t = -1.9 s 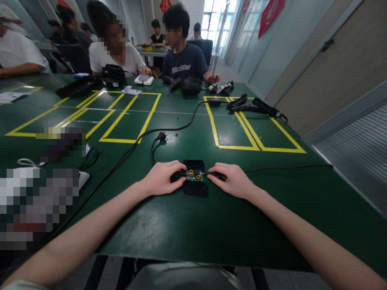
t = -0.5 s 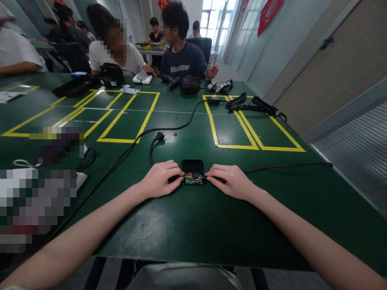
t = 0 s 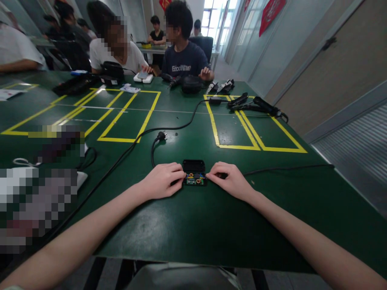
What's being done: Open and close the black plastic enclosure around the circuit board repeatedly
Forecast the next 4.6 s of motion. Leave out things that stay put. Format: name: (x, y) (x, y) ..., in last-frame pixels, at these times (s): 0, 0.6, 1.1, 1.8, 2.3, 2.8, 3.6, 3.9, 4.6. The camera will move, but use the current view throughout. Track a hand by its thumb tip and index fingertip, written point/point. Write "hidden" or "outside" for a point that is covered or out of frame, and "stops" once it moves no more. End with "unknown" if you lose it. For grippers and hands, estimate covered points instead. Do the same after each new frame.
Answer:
black plastic enclosure lid: (193, 165) (194, 165) (194, 167) (195, 169) (196, 177) (195, 174) (195, 178) (192, 176) (195, 182)
left hand: (181, 180)/(182, 182) (182, 168)/(182, 165) (183, 169)/(182, 167) (180, 168)/(182, 168) (189, 179)/(188, 174) (187, 182)/(189, 173) (195, 188)/(193, 174) (194, 180)/(188, 180) (197, 190)/(185, 185)
right hand: (205, 174)/(210, 182) (205, 170)/(201, 168) (205, 170)/(206, 169) (207, 169)/(206, 170) (206, 175)/(205, 175) (198, 183)/(199, 173) (200, 185)/(194, 174) (202, 184)/(194, 172) (198, 193)/(188, 177)

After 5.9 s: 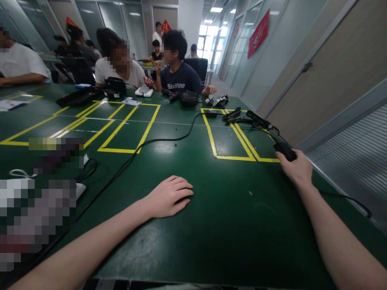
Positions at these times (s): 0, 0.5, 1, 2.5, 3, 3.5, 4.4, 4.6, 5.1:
green circuit board with attached power cord: hidden hidden (277, 160) (266, 156) (205, 192) (201, 201) (199, 193) (200, 192) (198, 187)
black plastic enclosure lid: hidden hidden (283, 153) (272, 157) (201, 177) (195, 180) (197, 180) (197, 179) (197, 176)
black plastic enclosure base: hidden hidden (276, 163) (257, 161) (205, 207) (205, 222) (207, 208) (205, 206) (203, 204)
left hand: (190, 200)/(194, 197) (190, 199)/(193, 197) (190, 200)/(193, 197) (189, 199)/(193, 198) (193, 204)/(197, 189) (194, 212)/(200, 187) (192, 197)/(196, 191) (189, 192)/(195, 189) (188, 185)/(194, 179)

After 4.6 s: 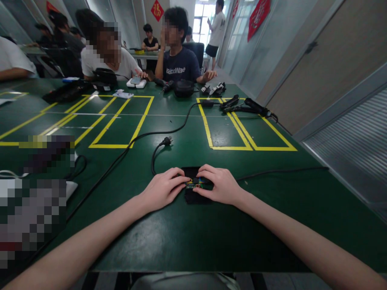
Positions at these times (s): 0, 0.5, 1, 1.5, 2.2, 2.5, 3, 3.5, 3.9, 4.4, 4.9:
green circuit board with attached power cord: (195, 184) (192, 179) (196, 191) (194, 191) (193, 190) (192, 188) stops
black plastic enclosure base: (198, 198) (196, 196) (196, 196) (196, 196) (196, 196) (194, 194) (193, 194) (192, 191) stops
left hand: (183, 185)/(190, 181) (182, 178)/(188, 172) (184, 191)/(187, 194) (187, 197)/(184, 192) (182, 191)/(184, 193) (181, 189)/(184, 192) (185, 195)/(185, 189) (182, 185)/(183, 188) stops
right hand: (192, 189)/(197, 180) (202, 177)/(202, 176) (205, 190)/(208, 193) (205, 191)/(207, 194) (203, 191)/(205, 193) (202, 187)/(202, 188) (202, 190)/(203, 192) (201, 187)/(205, 189) (203, 185)/(203, 188) (203, 188)/(205, 192) (202, 186)/(205, 192)

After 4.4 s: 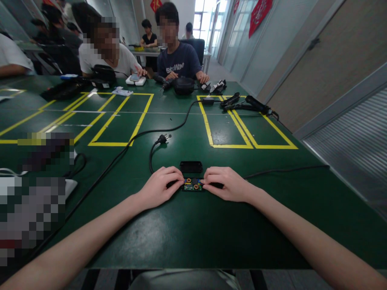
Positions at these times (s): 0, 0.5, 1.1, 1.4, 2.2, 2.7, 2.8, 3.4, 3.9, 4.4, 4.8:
black plastic enclosure lid: (191, 167) (191, 167) (191, 167) (192, 170) (193, 172) (193, 173) (193, 173) (193, 174) (192, 184) stops
left hand: (183, 182)/(184, 186) (183, 182)/(182, 185) (181, 180)/(185, 168) (181, 180)/(187, 178) (182, 179)/(183, 168) (182, 177)/(185, 171) (182, 177)/(185, 172) (182, 178)/(186, 176) (178, 187)/(184, 182) (188, 188)/(186, 180) (188, 187)/(189, 178)
right hand: (203, 186)/(205, 190) (202, 184)/(205, 191) (200, 181)/(194, 162) (201, 180)/(195, 178) (201, 178)/(194, 169) (201, 176)/(194, 169) (202, 177)/(194, 169) (202, 179)/(196, 176) (201, 192)/(199, 187) (197, 189)/(191, 178) (195, 189)/(190, 178)

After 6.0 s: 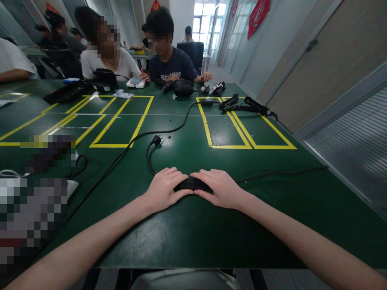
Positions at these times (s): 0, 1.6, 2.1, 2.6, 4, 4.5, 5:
green circuit board with attached power cord: hidden hidden hidden (273, 145) (263, 144) (192, 193) (193, 184)
black plastic enclosure lid: (192, 183) hidden hidden (278, 138) (267, 141) (193, 181) (192, 170)
black plastic enclosure base: (192, 188) hidden hidden (272, 149) (255, 146) (191, 201) (193, 200)
left hand: (194, 190)/(187, 183) (181, 184)/(189, 162) (181, 184)/(189, 163) (180, 184)/(189, 164) (182, 185)/(189, 176) (193, 200)/(195, 185) (192, 196)/(196, 173)

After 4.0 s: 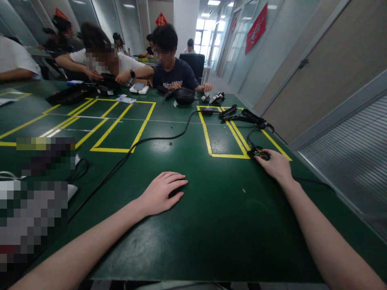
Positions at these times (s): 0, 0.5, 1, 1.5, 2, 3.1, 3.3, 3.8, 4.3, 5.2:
green circuit board with attached power cord: (261, 154) (192, 201) (193, 192) (193, 192) (191, 189) (193, 198) (193, 199) (189, 194) stops
black plastic enclosure lid: (265, 151) (193, 189) (193, 178) (189, 176) stops
black plastic enclosure base: (253, 155) (191, 209) (194, 208) (193, 208) (193, 204) (193, 204) (193, 204) (190, 199) stops
left hand: (182, 192)/(190, 183) (193, 209)/(195, 193) (192, 204)/(197, 181) (187, 193)/(191, 183) (183, 187)/(187, 187) (187, 209)/(182, 195) (186, 212)/(185, 196) (182, 202)/(182, 191) (178, 189)/(177, 193) (183, 201)/(186, 172)
right hand: (249, 156)/(252, 153) (192, 207)/(185, 198) (190, 196)/(187, 187) (192, 199)/(186, 186) (192, 195)/(187, 184) (208, 197)/(210, 200) (208, 199)/(210, 201) (204, 196)/(206, 199) (204, 192)/(202, 194) (200, 180)/(196, 173)

